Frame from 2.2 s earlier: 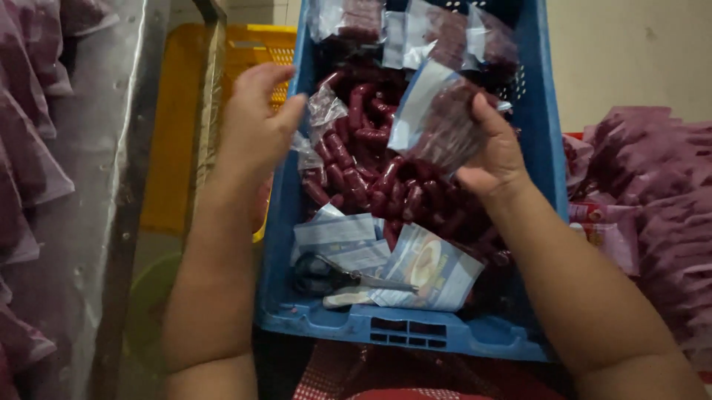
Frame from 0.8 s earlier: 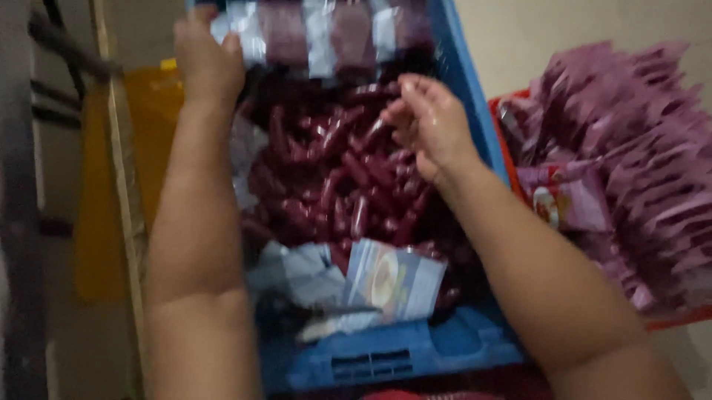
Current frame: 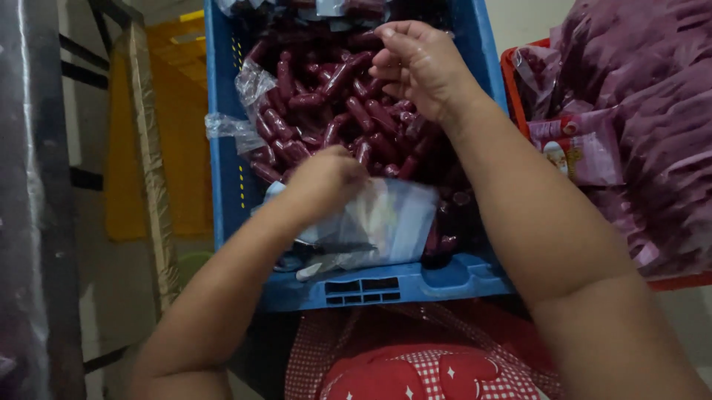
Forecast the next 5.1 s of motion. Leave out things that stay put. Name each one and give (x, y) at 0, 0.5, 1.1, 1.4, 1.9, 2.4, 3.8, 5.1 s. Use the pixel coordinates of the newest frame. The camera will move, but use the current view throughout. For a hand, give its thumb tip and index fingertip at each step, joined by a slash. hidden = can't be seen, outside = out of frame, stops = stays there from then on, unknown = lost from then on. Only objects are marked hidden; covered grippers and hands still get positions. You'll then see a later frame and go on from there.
blue-and-clear printed plastic pouch: (389, 220) (341, 45) (390, 51) (444, 30) (434, 32) (371, 97) (352, 82) (375, 51)
small dark red sausage: hidden hidden hidden hidden (398, 108) (340, 83) (334, 106) hidden
left hand: (360, 183)/(366, 179) (325, 84)/(319, 67) (383, 48)/(372, 42) (395, 60)/(385, 64) (397, 127)/(406, 98) (343, 85)/(328, 76) (328, 97)/(321, 104) (470, 205)/(479, 199)
right hand: (382, 33)/(378, 34) (403, 17)/(361, 51) (401, 12)/(394, 50) outside outside/(472, 16) (362, 54)/(356, 43) (343, 101)/(348, 91) (396, 41)/(388, 28)

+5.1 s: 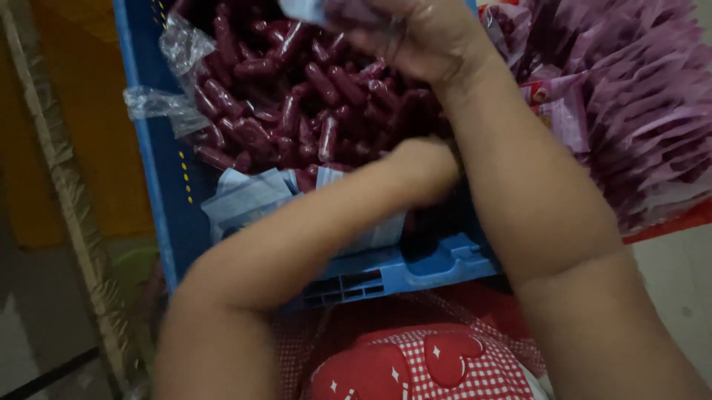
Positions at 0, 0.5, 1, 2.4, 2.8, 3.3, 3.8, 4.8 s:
blue-and-clear printed plastic pouch: (339, 9) outside (310, 8) outside outside (309, 14) (302, 41) outside
small dark red sausage: hidden (353, 29) (334, 69) (372, 21) (371, 26) (335, 76) (344, 67) (361, 47)
small dark red sausage: hidden (346, 122) (222, 42) (376, 2) (373, 6) (329, 52) (341, 42) (363, 23)
small dark red sausage: hidden hidden hidden hidden (302, 102) (217, 30) (273, 70) outside
left hand: (446, 182)/(453, 176) (353, 147)/(348, 112) (217, 52)/(203, 26) (351, 151)/(329, 122) (316, 128)/(316, 95) (216, 32)/(191, 23) (281, 64)/(267, 78) (365, 156)/(361, 152)
right hand: outside outside outside/(305, 1) outside outside outside/(306, 1) (308, 39)/(292, 34) outside

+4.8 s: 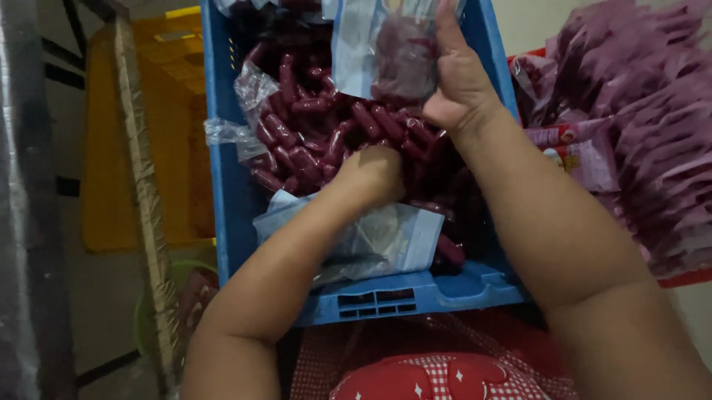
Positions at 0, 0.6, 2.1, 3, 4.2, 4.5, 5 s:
blue-and-clear printed plastic pouch: (389, 44) (377, 61) (353, 100) (413, 64) (497, 24) (498, 21) (510, 22)
small dark red sausage: (398, 91) (388, 107) hidden hidden hidden hidden hidden
small dark red sausage: (402, 72) (388, 88) hidden hidden hidden hidden hidden
small dark red sausage: (405, 52) (388, 69) hidden hidden hidden hidden hidden
small dark red sausage: hidden (301, 93) (323, 101) hidden hidden hidden hidden
left hand: (396, 183)/(392, 180) (310, 107)/(306, 66) (340, 96)/(317, 110) (373, 19)/(364, 5) (399, 95)/(394, 94) (406, 109)/(416, 107) (439, 74)/(433, 74)
right hand: (443, 4)/(395, 16) (415, 20)/(377, 30) (360, 80)/(342, 83) (452, 10)/(413, 4) outside outside outside

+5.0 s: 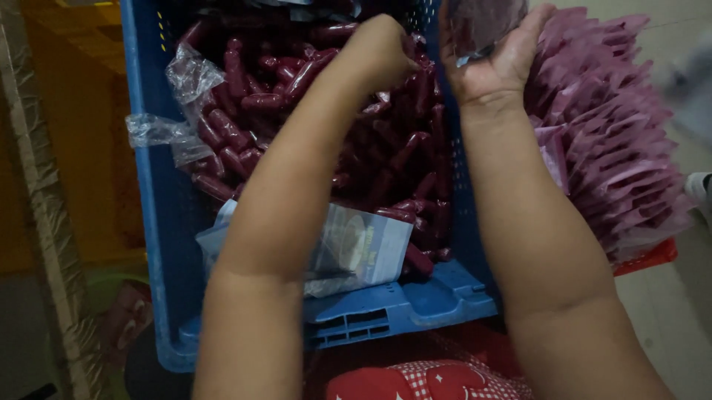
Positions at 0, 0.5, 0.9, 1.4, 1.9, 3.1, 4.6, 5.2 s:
blue-and-clear printed plastic pouch: (485, 22) (413, 25) (363, 59) (336, 94) (345, 92) (347, 63) (262, 36) outside
small dark red sausage: hidden (317, 37) (276, 53) (306, 80) hidden hidden hidden hidden
left hand: (411, 72)/(404, 72) (350, 48)/(345, 31) (264, 53)/(245, 44) (315, 76)/(299, 85) (291, 69)/(263, 78) (118, 48)/(99, 22) outside outside
right hand: outside outside (463, 3)/(352, 7) (343, 75)/(311, 72) (353, 63)/(325, 68) (370, 42)/(355, 41) (376, 38)/(367, 54) (381, 36)/(373, 36)

